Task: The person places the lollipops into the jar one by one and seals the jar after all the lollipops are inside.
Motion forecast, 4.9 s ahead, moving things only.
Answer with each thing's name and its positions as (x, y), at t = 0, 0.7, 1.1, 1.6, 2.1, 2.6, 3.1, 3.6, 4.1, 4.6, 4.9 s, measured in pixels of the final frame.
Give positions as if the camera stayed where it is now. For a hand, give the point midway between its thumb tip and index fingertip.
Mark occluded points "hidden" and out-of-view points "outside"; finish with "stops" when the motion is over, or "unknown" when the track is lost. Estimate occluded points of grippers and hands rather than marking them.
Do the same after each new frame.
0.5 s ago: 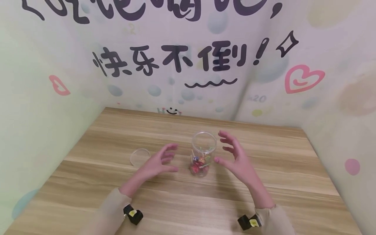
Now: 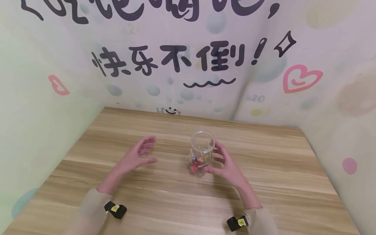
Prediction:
clear round plastic jar lid: (140, 157) (140, 157) (140, 157) (140, 157) (140, 157) (140, 157) (140, 157) (140, 157) (141, 150) (148, 138) (155, 132)
left hand: (156, 148) (136, 145) (131, 147) (131, 149) (135, 153) (136, 155) (138, 156) (140, 157) (141, 149) (148, 137) (155, 132)
right hand: (208, 154) (201, 162) (198, 162) (195, 164) (197, 165) stops

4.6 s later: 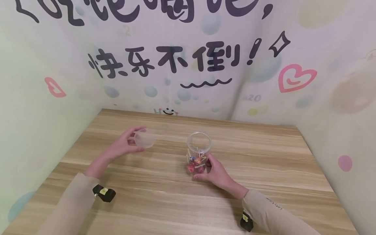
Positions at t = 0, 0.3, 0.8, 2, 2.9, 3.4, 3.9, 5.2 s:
clear round plastic jar lid: (145, 138) (152, 133) (159, 128) (176, 125) (179, 126) (182, 126) (184, 125) (197, 138)
left hand: (146, 138) (152, 133) (158, 129) (175, 124) (178, 125) (184, 125) (186, 123) (199, 138)

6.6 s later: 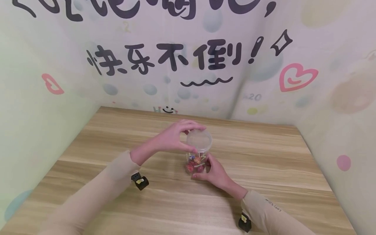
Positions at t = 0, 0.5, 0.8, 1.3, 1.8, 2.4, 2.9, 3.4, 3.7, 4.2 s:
left hand: (201, 140) (199, 136) (197, 136) (199, 137) (200, 137) (195, 137) (196, 138) (192, 137) (191, 137) (194, 139)

